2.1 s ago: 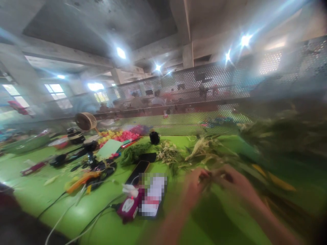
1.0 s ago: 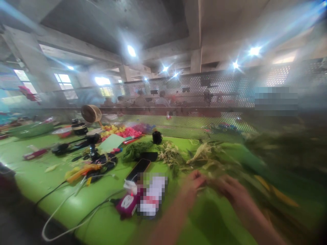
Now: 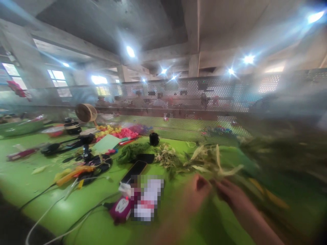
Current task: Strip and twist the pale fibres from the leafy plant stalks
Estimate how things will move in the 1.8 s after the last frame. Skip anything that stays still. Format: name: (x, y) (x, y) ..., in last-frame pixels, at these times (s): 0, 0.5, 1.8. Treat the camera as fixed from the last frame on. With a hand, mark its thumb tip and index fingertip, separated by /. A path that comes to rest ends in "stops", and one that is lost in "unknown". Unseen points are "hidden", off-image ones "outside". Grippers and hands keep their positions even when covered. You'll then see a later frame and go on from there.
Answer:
leafy stalk with long pale strips: (215, 177) (211, 176) (206, 180)
right hand: (216, 183)/(211, 183) (211, 188)/(211, 186) (211, 186)/(213, 193)

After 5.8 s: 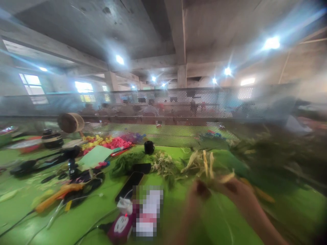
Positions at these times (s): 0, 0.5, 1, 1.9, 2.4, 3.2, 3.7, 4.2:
leafy stalk with long pale strips: (212, 181) (207, 185) (212, 187) (215, 190) (214, 190) (221, 199) (205, 184) (208, 187)
left hand: (213, 190)/(207, 190) (203, 183)/(203, 185) (213, 191)/(209, 192) (215, 193)/(212, 191) (215, 190)/(215, 191) (225, 208)/(222, 211) (207, 187)/(208, 186) (210, 186)/(209, 189)
right hand: (218, 184)/(215, 184) (215, 192)/(215, 200) (222, 192)/(214, 184) (222, 185)/(220, 195) (221, 185)/(218, 193) (220, 186)/(219, 191) (211, 198)/(213, 202) unknown

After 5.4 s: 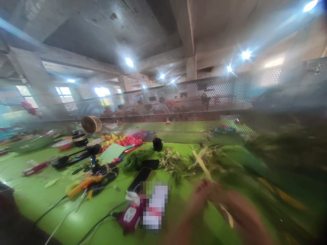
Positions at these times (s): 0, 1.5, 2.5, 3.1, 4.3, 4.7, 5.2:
leafy stalk with long pale strips: (212, 186) (208, 186) (219, 189) (220, 189) (216, 190) (217, 191) (222, 191)
left hand: (213, 184)/(217, 187) (207, 180)/(211, 183) (222, 194)/(225, 197) (223, 196)/(218, 196) (214, 189)/(212, 195) (217, 199)/(219, 197) (227, 199)/(224, 202)
right hand: (222, 207)/(212, 198) (218, 207)/(203, 199) (221, 190)/(222, 193) (221, 190)/(227, 198) (220, 199)/(218, 199) (224, 195)/(222, 195) (224, 191)/(226, 194)

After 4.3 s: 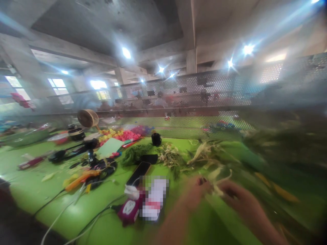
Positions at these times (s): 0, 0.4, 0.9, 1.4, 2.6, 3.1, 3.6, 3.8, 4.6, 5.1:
leafy stalk with long pale strips: (215, 184) (215, 186) (221, 185) (217, 189) (217, 191) (214, 189) (212, 185) (203, 182) (207, 185) (205, 184)
left hand: (213, 183)/(210, 189) (215, 192)/(217, 191) (226, 193)/(222, 195) (219, 193)/(219, 195) (212, 198)/(214, 198) (215, 194)/(211, 192) (217, 191)/(216, 194) (205, 174)/(203, 177) (207, 178)/(207, 178) (204, 176)/(203, 178)
right hand: (218, 193)/(217, 193) (222, 189)/(221, 189) (223, 186)/(224, 188) unknown

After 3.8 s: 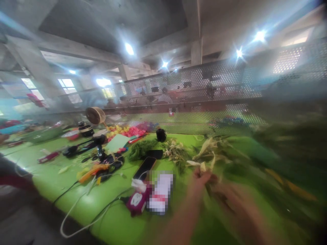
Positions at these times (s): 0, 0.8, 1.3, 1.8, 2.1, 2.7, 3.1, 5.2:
leafy stalk with long pale strips: (209, 177) (214, 180) (211, 179) (208, 178) (217, 180) (223, 179) (227, 183) (221, 179)
left hand: (211, 170)/(209, 172) (214, 173)/(213, 174) (210, 171)/(209, 174) (207, 167)/(205, 169) (217, 175)/(216, 175) (222, 175)/(223, 181) (224, 177)/(227, 186) (219, 174)/(219, 179)
right hand: (218, 196)/(213, 190) (216, 188)/(215, 189) (215, 189)/(212, 188) unknown

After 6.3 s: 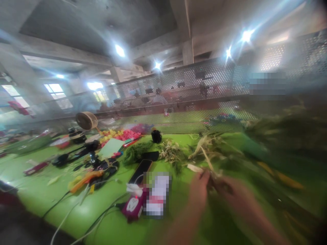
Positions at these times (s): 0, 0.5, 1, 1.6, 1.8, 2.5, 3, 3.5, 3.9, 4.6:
leafy stalk with long pale strips: (213, 176) (215, 175) (222, 176) (220, 176) (219, 177) (221, 178) (225, 180) (217, 173) (219, 175) (220, 174)
left hand: (209, 171)/(211, 173) (212, 172)/(214, 173) (202, 168)/(211, 175) (218, 176)/(219, 172) (216, 174)/(217, 175) (222, 179)/(220, 180) (233, 194)/(235, 193) (214, 172)/(218, 175) (214, 178)/(220, 173) (221, 185)/(229, 175)
right hand: (218, 187)/(217, 192) (218, 179)/(213, 179) (225, 178)/(223, 176) (220, 178)/(218, 178) (222, 176)/(221, 182) (226, 176)/(223, 176) (224, 178)/(227, 183) (221, 175)/(217, 177) (219, 177)/(220, 184) (223, 176)/(220, 174)

